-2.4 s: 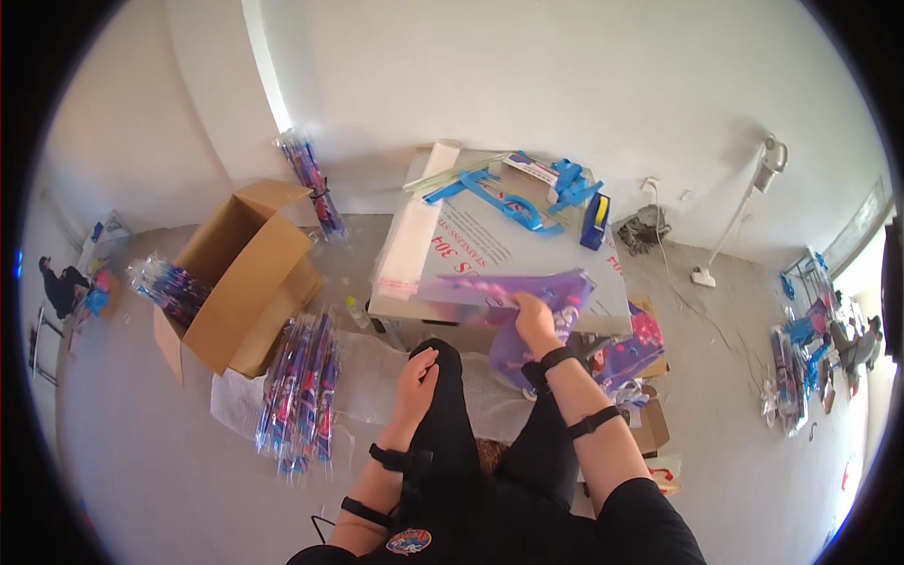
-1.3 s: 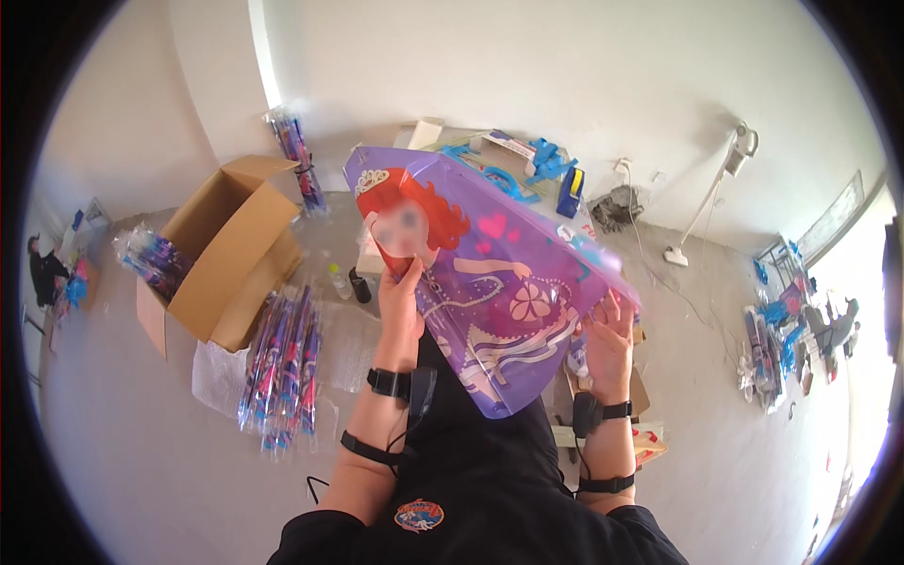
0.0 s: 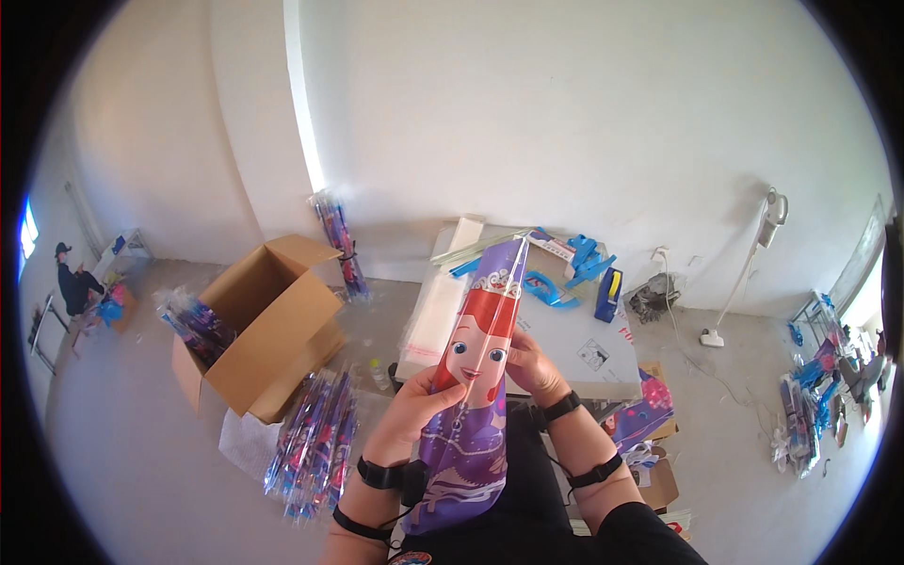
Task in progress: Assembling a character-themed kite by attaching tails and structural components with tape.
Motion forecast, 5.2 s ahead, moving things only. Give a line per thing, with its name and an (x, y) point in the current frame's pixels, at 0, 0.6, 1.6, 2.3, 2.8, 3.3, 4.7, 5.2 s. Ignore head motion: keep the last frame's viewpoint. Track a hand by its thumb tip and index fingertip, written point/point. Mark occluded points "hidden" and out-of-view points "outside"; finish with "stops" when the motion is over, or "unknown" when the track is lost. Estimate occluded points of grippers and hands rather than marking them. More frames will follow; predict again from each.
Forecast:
purple princess kite: (466, 403) (576, 392) (604, 404) (557, 385) (510, 394) (502, 335) stops
blue ribbon tail: (544, 288) (544, 288) (544, 288) (544, 288) (544, 288) (544, 288) (532, 274) (637, 327)
left hand: (462, 387)/(470, 372) (584, 384)/(581, 345) (557, 475)/(538, 458) (466, 367)/(461, 357) (438, 335)/(442, 327) (471, 359)/(471, 337) (480, 374)/(480, 352) (478, 372)/(478, 352)
right hand: (500, 348)/(480, 321) (579, 371)/(573, 356) (623, 353)/(623, 341) (649, 343)/(655, 330) (589, 362)/(587, 353) (569, 372)/(573, 353) (539, 306)/(542, 298) (671, 370)/(685, 360)

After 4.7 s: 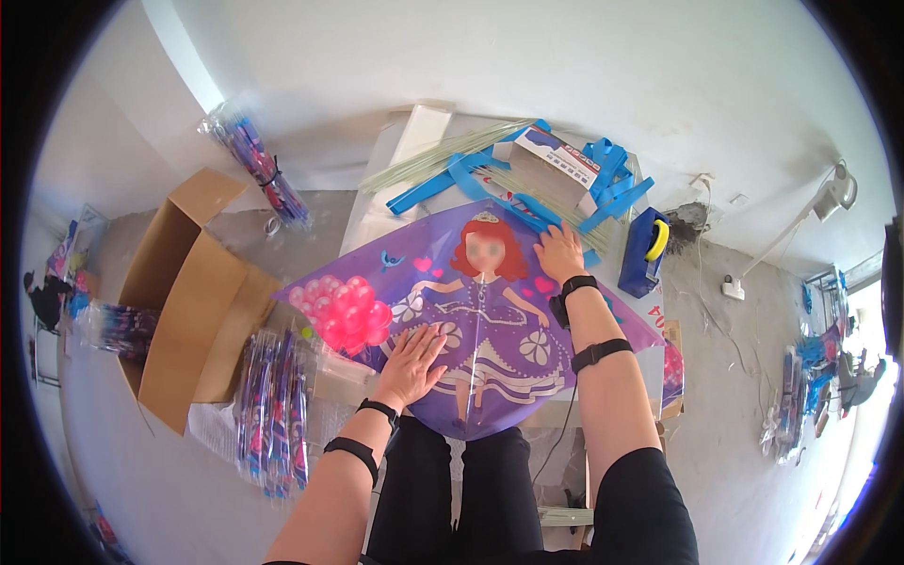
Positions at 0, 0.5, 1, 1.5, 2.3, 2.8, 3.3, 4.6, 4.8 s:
blue ribbon tail: (530, 212) (690, 351) (628, 412) (620, 396) (616, 388) (616, 391) (619, 390) hidden hidden
blue ribbon tail: (424, 191) (424, 191) (424, 191) (424, 191) (441, 180) (435, 178) (409, 150) outside (468, 564)
left hand: (442, 368)/(443, 336) (440, 363)/(439, 334) (444, 341)/(442, 320) (415, 238)/(415, 225) (393, 214)/(388, 210) (395, 207)/(383, 203) (360, 141)/(344, 154) outside/(516, 550) (465, 564)/(463, 558)
right hand: (537, 249)/(542, 234) (709, 401)/(729, 391) (596, 371)/(615, 351) (587, 371)/(604, 356) (589, 374)/(603, 360) (588, 374)/(601, 361) (585, 367)/(598, 353) outside/(568, 550) (568, 553)/(562, 539)

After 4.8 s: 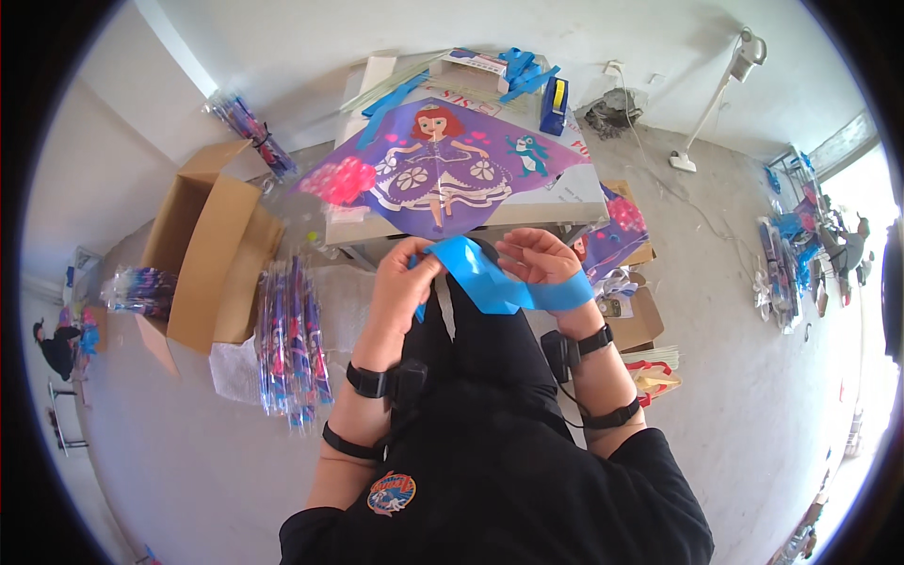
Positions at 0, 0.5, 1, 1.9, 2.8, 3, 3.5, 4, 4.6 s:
blue ribbon tail: (530, 294) (497, 263) (461, 289) (456, 300) (454, 304) (475, 255) (478, 265) (457, 281) (470, 268)
blue ribbon tail: (445, 261) (380, 282) (353, 298) (353, 321) (406, 298) (444, 323) (447, 284) (448, 302) (464, 290)
left hand: (441, 254)/(439, 253) (354, 246)/(348, 236) (307, 261)/(301, 253) (341, 288)/(339, 273) (451, 251)/(465, 250) (460, 308)/(470, 307) (447, 247)/(453, 268) (450, 246)/(451, 228) (466, 248)/(461, 231)
right hand: (528, 248)/(517, 233) (586, 265)/(572, 250) (568, 308)/(561, 304) (525, 269)/(520, 264) (468, 228)/(431, 244) (493, 201)/(476, 208) (464, 290)/(463, 296) (460, 328)/(461, 325) (478, 279)/(477, 260)

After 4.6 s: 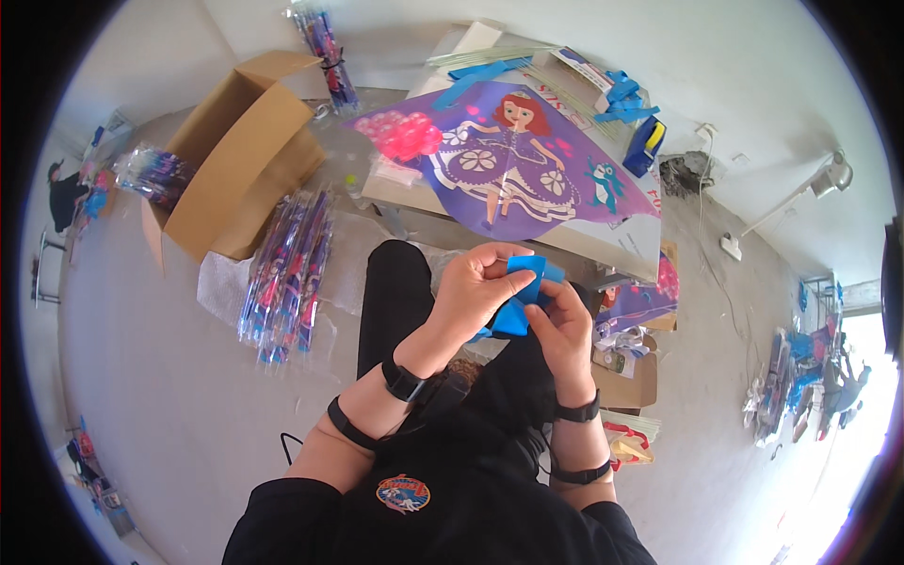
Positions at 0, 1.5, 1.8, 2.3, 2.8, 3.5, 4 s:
left hand: (527, 275)/(527, 253) (522, 279)/(511, 281) (524, 279)/(518, 279) (518, 276)/(517, 277) (521, 279)/(514, 281) (517, 278)/(508, 281) (519, 282)/(518, 275)
right hand: (522, 309)/(529, 288) (528, 290)/(536, 295) (523, 292)/(533, 299) (524, 292)/(529, 291) (521, 296)/(526, 295) (518, 296)/(525, 303) (526, 292)/(534, 304)

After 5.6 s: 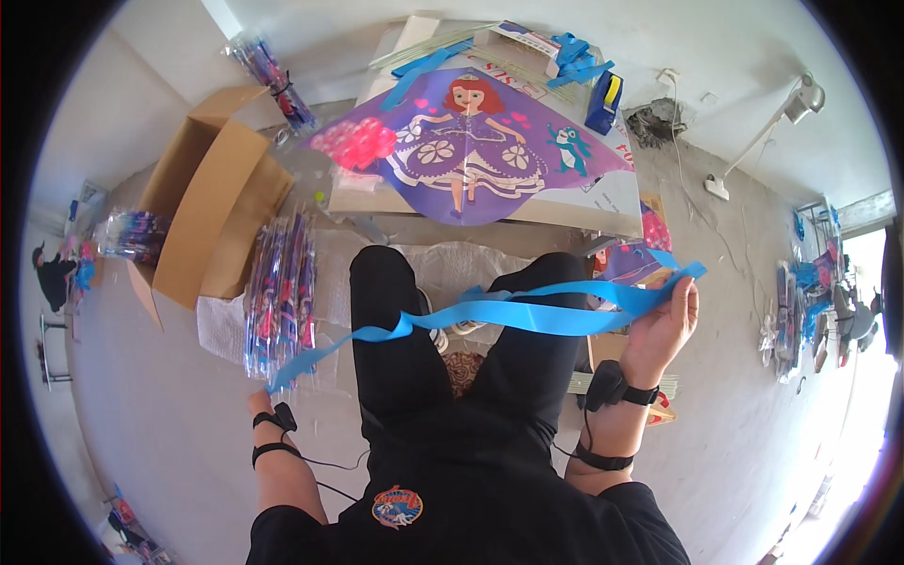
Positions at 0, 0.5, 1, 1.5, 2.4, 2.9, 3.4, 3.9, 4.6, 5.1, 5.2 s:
blue ribbon tail: (579, 291) (553, 285) (544, 280) (504, 274) (474, 263) (469, 253) stops
blue ribbon tail: (452, 315) (463, 321) (506, 299) (476, 297) (458, 293) (455, 284) (448, 288) (442, 294) stops
left hand: (261, 383)/(261, 389) (434, 215)/(432, 192) (487, 196)/(481, 171) (475, 227)/(474, 198) (467, 252)/(476, 249) (458, 238)/(466, 242) (456, 244)/(453, 246) (462, 255)/(458, 252) stops
right hand: (691, 280)/(680, 281) (621, 270)/(612, 277) (594, 279)/(589, 281) (529, 258)/(524, 261) (472, 257)/(475, 256) (469, 261)/(470, 260) (474, 235)/(472, 244) (475, 234)/(474, 243) stops

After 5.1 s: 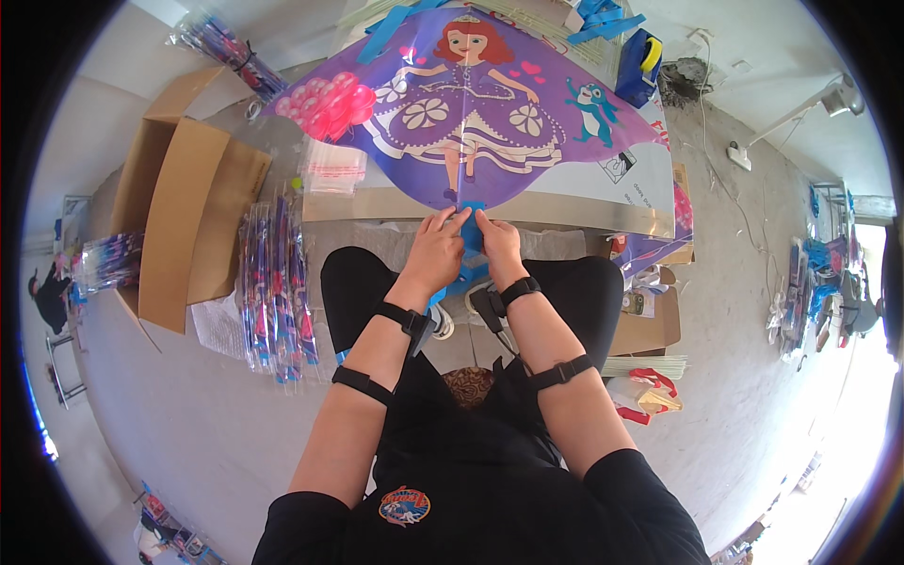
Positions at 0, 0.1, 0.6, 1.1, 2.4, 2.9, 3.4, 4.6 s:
blue ribbon tail: (472, 240) (471, 240) (473, 241) (474, 240) (471, 244) (474, 244) (476, 236) (478, 219)
blue ribbon tail: (439, 295) (439, 295) (440, 296) (443, 296) (463, 256) (466, 257) (469, 260) (473, 227)
left hand: (459, 252)/(456, 249) (460, 252)/(457, 249) (461, 252)/(457, 249) (460, 254)/(458, 251) (456, 264)/(450, 267) (456, 263)/(452, 267) (457, 258)/(455, 260) (466, 249)/(463, 254)
right hand: (477, 211)/(479, 231) (477, 212)/(479, 231) (478, 211)/(475, 231) (480, 211)/(476, 235) (641, 85)/(641, 88) (647, 88)/(648, 91) (626, 110)/(623, 113) (481, 201)/(495, 192)

